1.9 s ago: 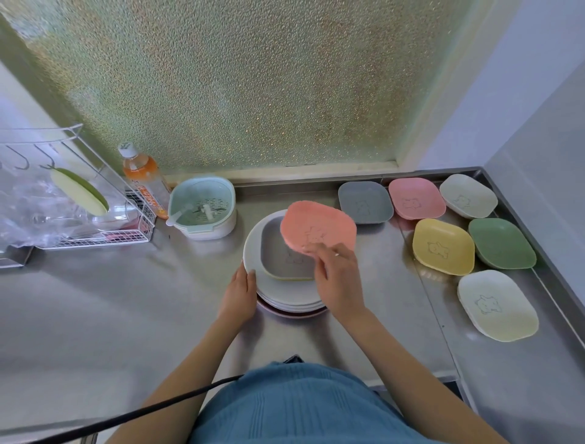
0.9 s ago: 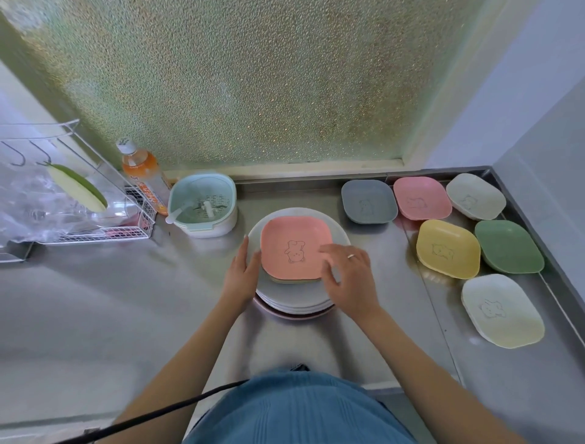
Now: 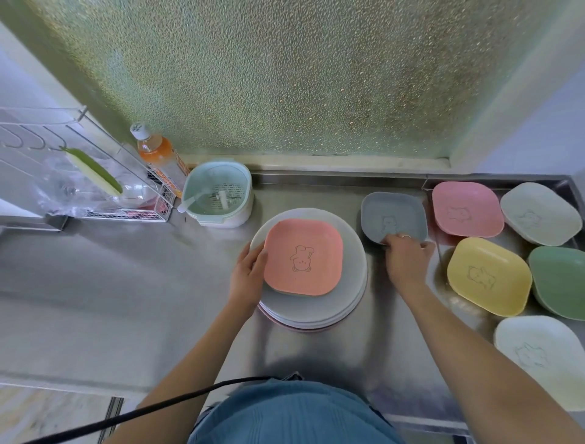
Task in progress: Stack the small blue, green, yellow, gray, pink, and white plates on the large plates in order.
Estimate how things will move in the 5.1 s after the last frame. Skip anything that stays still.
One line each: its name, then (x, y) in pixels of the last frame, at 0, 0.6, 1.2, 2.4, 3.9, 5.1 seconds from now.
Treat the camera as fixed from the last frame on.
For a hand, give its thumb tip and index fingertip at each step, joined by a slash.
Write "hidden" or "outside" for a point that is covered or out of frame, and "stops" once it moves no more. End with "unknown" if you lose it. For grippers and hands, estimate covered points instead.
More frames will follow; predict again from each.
stack of large round plates: (308, 272) (308, 272) (308, 272) (367, 264) (383, 264) (383, 264)
small blue-gray plate: (394, 219) (304, 242) (299, 256) (373, 245) hidden hidden
small yellow plate: (489, 276) (489, 276) (489, 276) (489, 276) (401, 246) (399, 249)
small cream plate: (544, 359) (544, 359) (544, 359) (544, 359) (544, 359) (529, 359)
left hand: (265, 251)/(274, 240) (267, 250)/(276, 239) (262, 254)/(271, 243) (334, 251)/(317, 227) (348, 266)/(335, 236) (347, 267)/(333, 237)
right hand: (394, 242)/(385, 244) (309, 277)/(298, 272) (290, 289)/(282, 282) (415, 262)/(425, 250) (419, 288)/(399, 280) (486, 356)/(484, 326)

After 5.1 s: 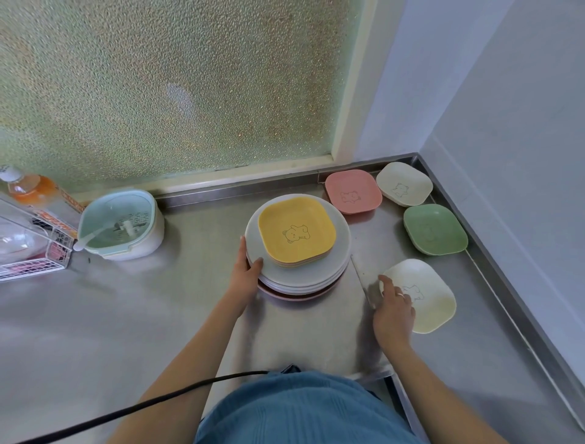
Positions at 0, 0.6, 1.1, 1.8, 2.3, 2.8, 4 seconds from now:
small cream plate: (419, 294) (350, 212) (297, 226) (297, 228) (297, 228) (297, 228) hidden
small pink plate: (353, 191) (353, 191) (353, 191) (353, 191) (353, 191) (356, 201) (297, 226)
left hand: (261, 259)/(244, 237) (261, 258)/(243, 237) (261, 258)/(244, 237) (256, 258)/(245, 232) (251, 242)/(256, 229) (253, 239)/(253, 230) (261, 233)/(257, 225)
right hand: (389, 302)/(383, 278) (344, 240)/(327, 240) (309, 272)/(310, 276) (348, 237)/(336, 224) (358, 224)/(353, 205) (360, 222)/(355, 223) (298, 257)/(291, 247)

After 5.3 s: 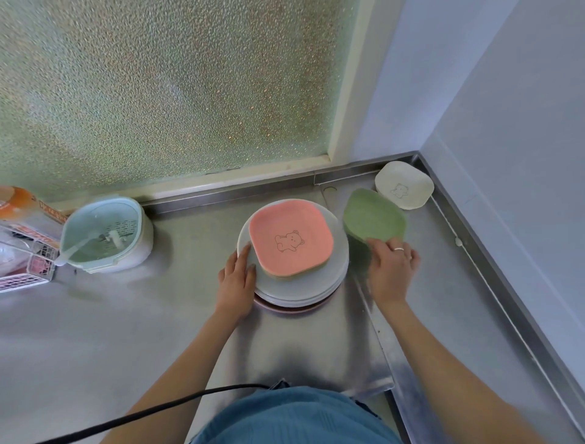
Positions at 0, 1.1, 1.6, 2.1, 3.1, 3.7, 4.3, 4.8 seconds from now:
small green plate: (374, 218) (282, 229) (282, 229) (282, 229) (282, 229) (282, 229) (282, 229) hidden
small white plate: (404, 185) (404, 185) (404, 185) (398, 194) (302, 206) (291, 236) stops
left hand: (251, 265)/(248, 245) (247, 264)/(242, 242) (249, 260)/(246, 245) (248, 260)/(245, 244) (252, 267)/(248, 243) (237, 234)/(247, 229) (257, 233)/(242, 217) (256, 249)/(241, 222)
right hand: (381, 258)/(370, 244) (356, 238)/(346, 222) (389, 213)/(396, 195) (387, 221)/(385, 207) (339, 233)/(328, 231) (330, 240)/(320, 241) (330, 239)/(313, 223) (326, 231)/(321, 210)

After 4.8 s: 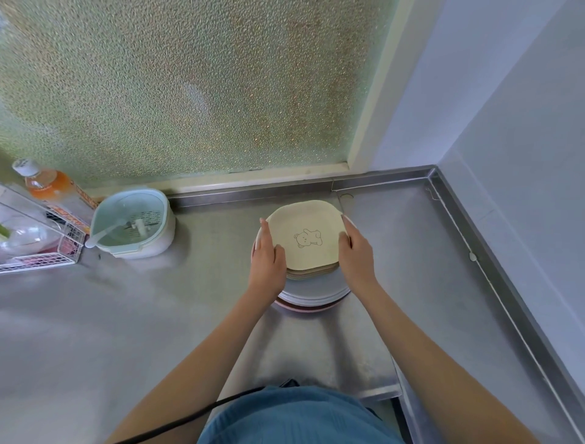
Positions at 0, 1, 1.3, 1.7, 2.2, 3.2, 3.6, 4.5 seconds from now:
stack of large round plates: (307, 267) (307, 267) (309, 263) (252, 244) (219, 241) (213, 238) (205, 239) (205, 239)
small white plate: (307, 235) (308, 235) (307, 235) (244, 216) (204, 209) (205, 212) (200, 209) (208, 213)
left hand: (276, 246)/(262, 219) (259, 251)/(253, 238) (264, 261)/(258, 241) (200, 248)/(206, 229) (167, 244)/(171, 224) (164, 249)/(158, 230) (176, 229)/(159, 215) (168, 201)/(168, 191)
right hand: (344, 234)/(340, 214) (371, 241)/(375, 230) (359, 251)/(347, 248) (300, 226)/(296, 220) (268, 223)/(273, 220) (261, 212)/(267, 197) (225, 178)/(217, 177) (244, 185)/(246, 180)

